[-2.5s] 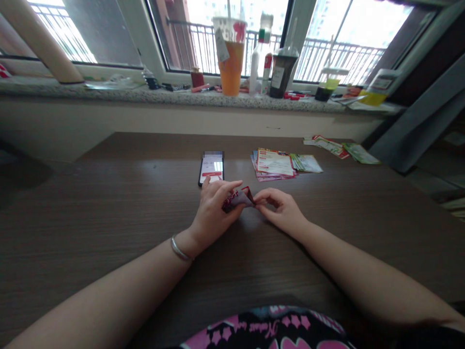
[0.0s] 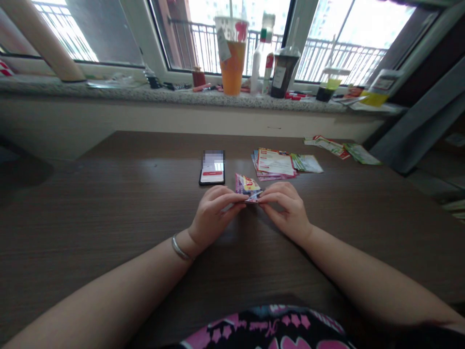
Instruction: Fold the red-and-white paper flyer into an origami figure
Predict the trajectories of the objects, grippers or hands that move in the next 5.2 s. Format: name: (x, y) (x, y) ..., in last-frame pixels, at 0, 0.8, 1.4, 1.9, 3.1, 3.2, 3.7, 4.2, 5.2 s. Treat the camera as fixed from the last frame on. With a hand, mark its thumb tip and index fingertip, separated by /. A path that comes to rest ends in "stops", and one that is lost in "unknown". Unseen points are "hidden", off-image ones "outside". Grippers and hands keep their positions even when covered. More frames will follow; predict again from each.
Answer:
left hand: (245, 205)/(247, 199) (247, 208)/(249, 205) (245, 207)/(245, 207) (245, 209)/(246, 210) (244, 208)/(244, 213) (242, 208)/(243, 212) (242, 206)/(242, 210) (244, 207)/(244, 207) (234, 192)/(234, 194)

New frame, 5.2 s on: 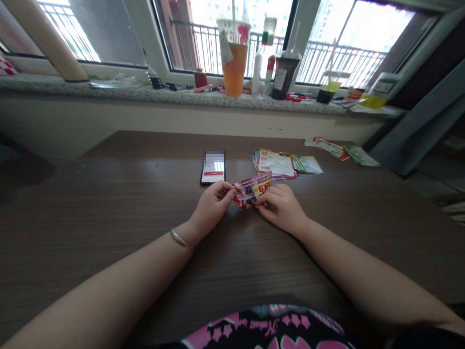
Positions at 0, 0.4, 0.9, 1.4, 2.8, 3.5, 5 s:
red-and-white paper flyer: (253, 190) (248, 193) (245, 189) (245, 195) stops
left hand: (236, 191)/(236, 193) (236, 197)/(240, 188) (240, 196)/(237, 183) (237, 198)/(242, 196) (246, 222)/(254, 220) (246, 223)/(257, 215) (247, 223)/(256, 216)
right hand: (260, 205)/(260, 206) (265, 197)/(261, 189) (262, 201)/(260, 202) (260, 211)/(257, 213) (263, 198)/(259, 194) (263, 195)/(262, 196) (265, 194)/(263, 193)

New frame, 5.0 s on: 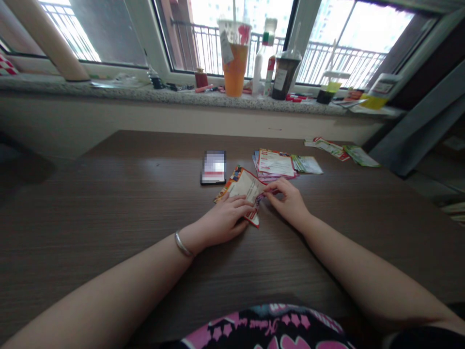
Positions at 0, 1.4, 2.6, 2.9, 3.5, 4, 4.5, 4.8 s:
red-and-white paper flyer: (244, 192) (244, 196) (252, 203) (249, 201) (247, 203) (246, 201) (248, 199) (250, 198)
left hand: (249, 222)/(258, 214) (249, 220)/(255, 211) (252, 224)/(253, 183) (249, 216)/(247, 176) (248, 210)/(250, 181) (249, 204)/(249, 193) (250, 203)/(248, 200) (249, 204)/(252, 199)
right hand: (266, 193)/(264, 192) (263, 201)/(265, 201) (263, 200)/(262, 200) (263, 198)/(261, 198) (264, 201)/(258, 201) (258, 204)/(255, 201) (260, 204)/(256, 201) (262, 202)/(258, 201)

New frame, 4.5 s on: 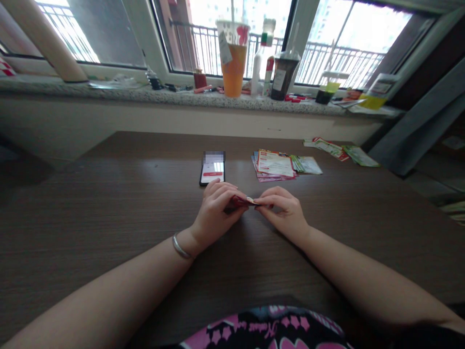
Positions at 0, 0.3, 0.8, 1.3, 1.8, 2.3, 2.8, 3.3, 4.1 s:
left hand: (247, 205)/(246, 202) (246, 207)/(249, 202) (245, 204)/(248, 200) (246, 206)/(250, 204) (247, 208)/(248, 205) (245, 207)/(247, 204) (245, 209)/(245, 211) (246, 209)/(247, 211) (249, 212)/(245, 217)

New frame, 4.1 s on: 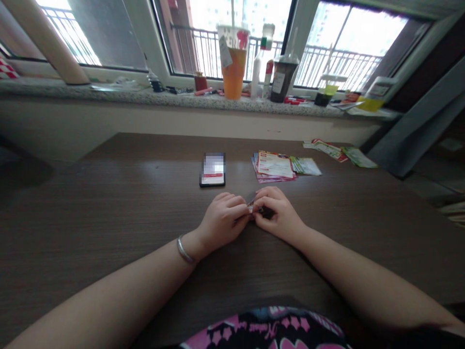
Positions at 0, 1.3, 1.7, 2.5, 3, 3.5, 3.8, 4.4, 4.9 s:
red-and-white paper flyer: (252, 207) (251, 200) (251, 198) (252, 199) (256, 201) (256, 198) (254, 193) (248, 198) (246, 200)
left hand: (250, 213)/(247, 218) (245, 210)/(239, 217) (247, 211)/(243, 215) (248, 212)/(244, 211) (241, 205)/(239, 206) (235, 202)/(235, 205) (233, 196)/(235, 199) (235, 190)/(237, 195) (235, 196)/(236, 195)
right hand: (256, 213)/(255, 213) (262, 204)/(259, 205) (259, 209)/(257, 210) (261, 209)/(259, 211) (270, 201)/(269, 203) (274, 196)/(273, 200) (269, 201)/(268, 203) (259, 212)/(257, 214) (258, 210)/(253, 208)

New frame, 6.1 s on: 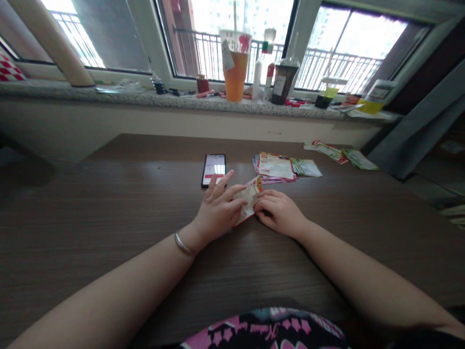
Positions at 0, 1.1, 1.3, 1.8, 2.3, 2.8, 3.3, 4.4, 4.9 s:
left hand: (240, 207)/(248, 208) (249, 223)/(255, 220) (249, 224)/(255, 221) (250, 224)/(255, 219) (249, 224)/(253, 220) (251, 226)/(255, 218) (252, 233)/(260, 218) (251, 238)/(263, 219) (251, 238)/(262, 218)
right hand: (260, 212)/(256, 215) (262, 208)/(258, 208) (261, 206)/(259, 206) (262, 203)/(259, 204) (262, 202)/(259, 202) (262, 202)/(260, 203) (263, 199)/(263, 197) (263, 200)/(266, 200) (263, 200)/(265, 200)

